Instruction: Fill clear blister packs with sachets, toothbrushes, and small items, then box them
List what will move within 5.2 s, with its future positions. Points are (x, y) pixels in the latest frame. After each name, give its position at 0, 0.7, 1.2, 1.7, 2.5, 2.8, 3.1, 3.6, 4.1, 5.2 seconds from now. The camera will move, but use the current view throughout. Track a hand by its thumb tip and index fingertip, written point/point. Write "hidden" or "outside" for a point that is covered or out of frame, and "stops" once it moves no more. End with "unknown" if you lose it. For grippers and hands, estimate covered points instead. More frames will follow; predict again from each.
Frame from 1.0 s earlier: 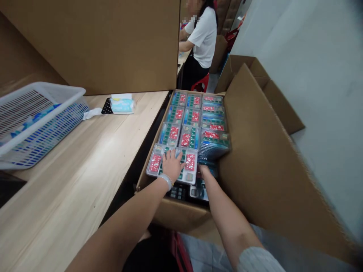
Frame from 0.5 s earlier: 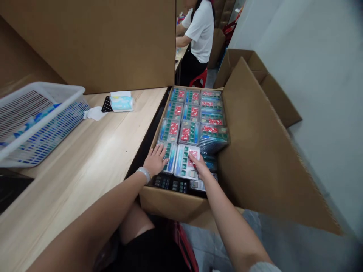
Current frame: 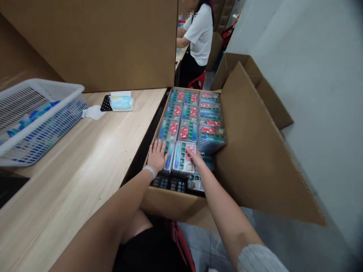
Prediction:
left hand: (168, 154)/(165, 143) (165, 159)/(164, 147) (115, 189)/(118, 174) unknown

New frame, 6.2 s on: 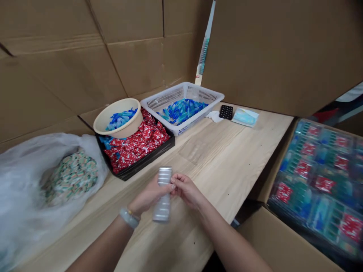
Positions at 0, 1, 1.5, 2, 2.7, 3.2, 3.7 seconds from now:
stack of clear blister trays: (163, 194) (167, 200) (183, 200) (190, 209) (183, 209) (184, 211) (118, 253)
clear blister tray: hidden (195, 201) (214, 160) stops
left hand: (176, 186)/(174, 180) (181, 188)/(177, 178) (200, 193)/(193, 182) (204, 200)/(196, 186) (195, 197)/(186, 196) unknown
right hand: (171, 180)/(173, 184) (209, 184)/(211, 187) (195, 185)/(195, 184) (202, 197)/(206, 200) (236, 190)/(239, 178) (190, 220)/(190, 214) (185, 190)/(187, 193)

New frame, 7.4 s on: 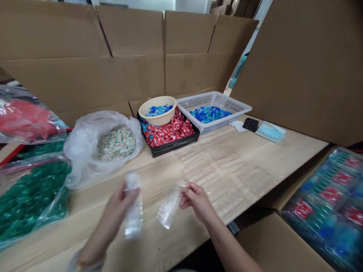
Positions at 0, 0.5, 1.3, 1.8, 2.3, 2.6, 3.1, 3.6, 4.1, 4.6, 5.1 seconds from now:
stack of clear blister trays: (133, 206) (151, 231) (160, 271) outside hidden hidden hidden outside outside outside outside
clear blister tray: (171, 206) (163, 167) (163, 167) (163, 167) (163, 167) hidden hidden hidden hidden hidden hidden
clear blister tray: hidden hidden hidden hidden (181, 226) (192, 219) (183, 219) (183, 219) (183, 219) (183, 219) hidden
left hand: (145, 187)/(141, 177) (165, 215)/(164, 193) (175, 258)/(171, 216) (177, 255)/(169, 214) outside/(87, 239) (185, 245)/(178, 206) (153, 223)/(145, 198) outside outside/(74, 248) outside/(80, 248) outside/(6, 267)
right hand: (181, 182)/(183, 187) (162, 207)/(165, 205) (175, 239)/(177, 234) (180, 254)/(184, 257) (205, 235)/(205, 240) (199, 248)/(194, 228) (195, 204)/(191, 187) outside outside outside (91, 250)/(104, 245)

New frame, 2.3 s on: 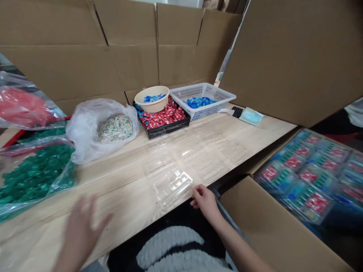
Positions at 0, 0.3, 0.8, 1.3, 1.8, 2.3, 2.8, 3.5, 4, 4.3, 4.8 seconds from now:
stack of clear blister trays: hidden hidden hidden (24, 253) (74, 221) (93, 214) (40, 224) (133, 166) (138, 151) (138, 152) hidden
clear blister tray: (173, 187) (182, 182) (175, 182) (175, 182) (175, 182) (175, 182) hidden hidden hidden hidden hidden
clear blister tray: hidden hidden hidden hidden hidden hidden (105, 198) (171, 182) (180, 181) (180, 181) hidden
left hand: (109, 212)/(97, 192) (176, 196)/(171, 172) (150, 184)/(143, 166) (32, 251)/(21, 241) (78, 213)/(87, 197) (90, 214)/(92, 197) (40, 217)/(34, 209) (140, 169)/(143, 161) (148, 160)/(150, 149) (154, 159)/(153, 147) (101, 126)/(103, 124)
right hand: (191, 188)/(192, 193) (186, 198)/(183, 185) (184, 169)/(181, 157) (81, 225)/(78, 221) (78, 208)/(87, 208) (91, 205)/(102, 205) (104, 188)/(113, 189) (164, 178)/(162, 170) (207, 130)/(211, 126) (208, 128)/(211, 121) (115, 122)/(112, 119)

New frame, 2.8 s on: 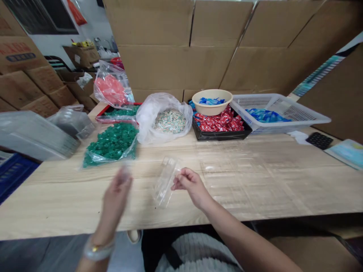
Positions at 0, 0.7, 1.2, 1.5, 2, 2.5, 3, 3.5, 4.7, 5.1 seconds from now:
stack of clear blister trays: (124, 181) (184, 162) (191, 149) (191, 150) hidden hidden hidden hidden hidden hidden
clear blister tray: (166, 182) (222, 193) (228, 196) (228, 196) hidden hidden hidden hidden hidden hidden
left hand: (128, 177)/(120, 168) (190, 167)/(194, 160) (199, 161)/(203, 151) (206, 162)/(205, 149) (161, 116)/(162, 115) (155, 118)/(157, 120) (150, 127)/(152, 127) (152, 131)/(154, 132) (150, 131)/(152, 132) (151, 129)/(155, 128)
right hand: (177, 175)/(180, 178) (223, 188)/(219, 177) (275, 151)/(282, 147) (276, 148)/(282, 141) (175, 115)/(173, 112) (163, 114)/(161, 116) (154, 120)/(151, 119) (158, 126)/(156, 128) (158, 131)/(156, 133) (156, 134)/(156, 134)

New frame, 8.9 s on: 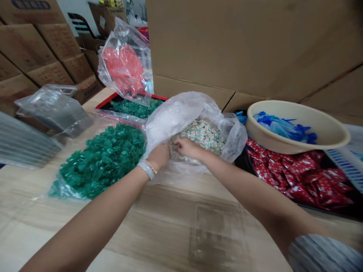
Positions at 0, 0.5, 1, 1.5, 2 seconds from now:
left hand: (168, 153)/(169, 153) (172, 142)/(172, 143) (172, 143)/(173, 144) (172, 144)/(172, 143) (175, 155)/(178, 153)
right hand: (178, 148)/(174, 146) (182, 142)/(178, 139) (185, 146)/(179, 145) (182, 147)/(179, 145) (185, 156)/(180, 155)

